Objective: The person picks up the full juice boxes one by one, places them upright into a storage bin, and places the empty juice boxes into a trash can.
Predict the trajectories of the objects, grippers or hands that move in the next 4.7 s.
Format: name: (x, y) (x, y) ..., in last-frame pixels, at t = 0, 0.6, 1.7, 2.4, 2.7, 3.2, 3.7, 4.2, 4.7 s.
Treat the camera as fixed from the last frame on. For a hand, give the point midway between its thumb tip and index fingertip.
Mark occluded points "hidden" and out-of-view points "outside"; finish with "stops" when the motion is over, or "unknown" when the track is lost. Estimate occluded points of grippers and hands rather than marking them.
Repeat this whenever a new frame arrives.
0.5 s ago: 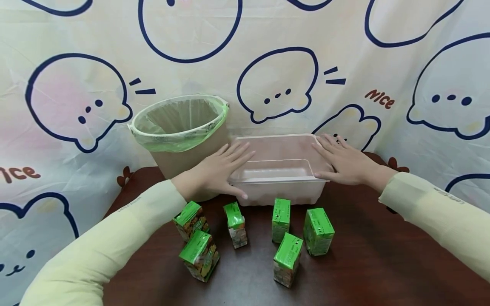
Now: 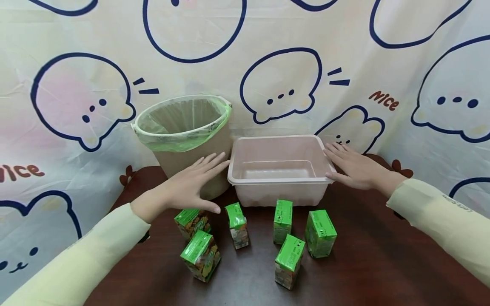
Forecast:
green juice box: (193, 223) (193, 223) (193, 223) (193, 221) (194, 221) (193, 209) (201, 194) (234, 179) (266, 156)
left hand: (220, 185) (195, 197) (187, 213) (189, 217) (189, 217) (190, 202) (199, 185) (232, 169) (266, 145)

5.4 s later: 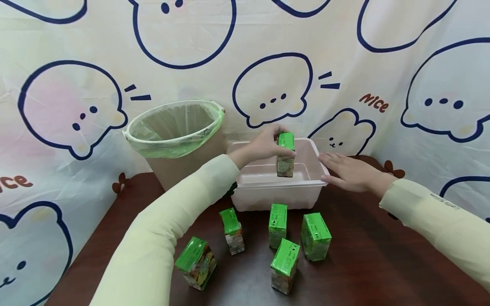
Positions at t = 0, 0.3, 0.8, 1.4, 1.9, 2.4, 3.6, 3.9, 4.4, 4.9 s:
green juice box: (286, 155) (290, 160) (295, 164) (298, 166) (297, 167) stops
left hand: (288, 144) (292, 151) (299, 160) (300, 166) (299, 167) (299, 168) (293, 163) (290, 159) (279, 161) (259, 174)

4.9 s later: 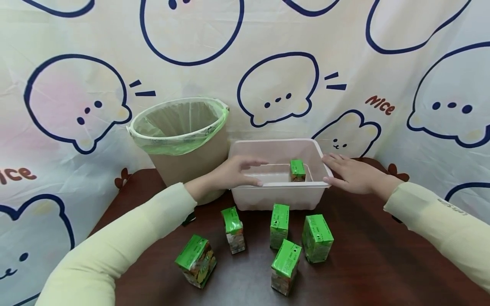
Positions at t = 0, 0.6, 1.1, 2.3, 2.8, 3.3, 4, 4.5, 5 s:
green juice box: (196, 261) (196, 261) (196, 261) (197, 261) (198, 262) (194, 239) (211, 189) (240, 156) (265, 146)
left hand: (262, 173) (224, 194) (202, 225) (193, 257) (194, 252) (191, 229) (207, 178) (236, 148) (265, 135)

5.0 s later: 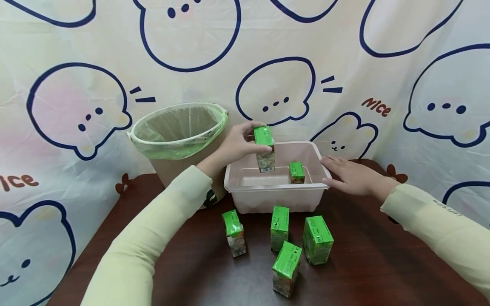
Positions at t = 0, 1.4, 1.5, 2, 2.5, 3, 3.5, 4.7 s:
green juice box: (264, 149) (280, 167) (280, 168) (279, 171) (280, 172) stops
left hand: (264, 138) (282, 162) (282, 163) (281, 168) (282, 171) (284, 173) (283, 172) (272, 162)

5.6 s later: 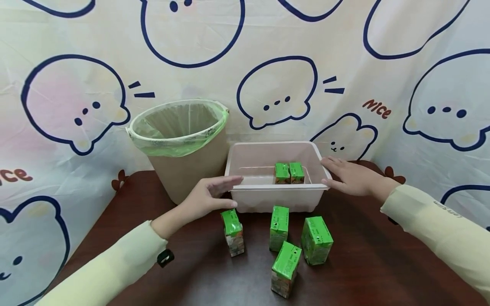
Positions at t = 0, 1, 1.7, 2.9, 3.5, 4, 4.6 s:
green juice box: (233, 232) (233, 232) (234, 232) (239, 222) (247, 196) (255, 167) (259, 152)
left hand: (235, 191) (229, 219) (234, 223) (239, 210) (247, 182) (255, 149) (260, 134)

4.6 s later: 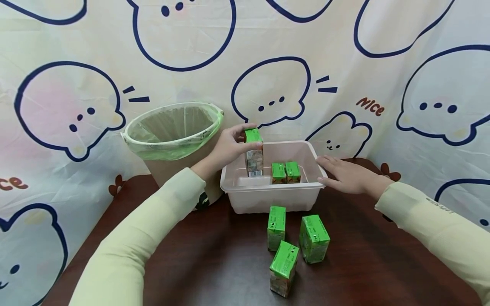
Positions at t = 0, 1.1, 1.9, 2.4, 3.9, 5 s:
green juice box: (254, 153) (260, 167) (263, 171) stops
left hand: (254, 135) (260, 158) (264, 168) (265, 173) (263, 163) (237, 159)

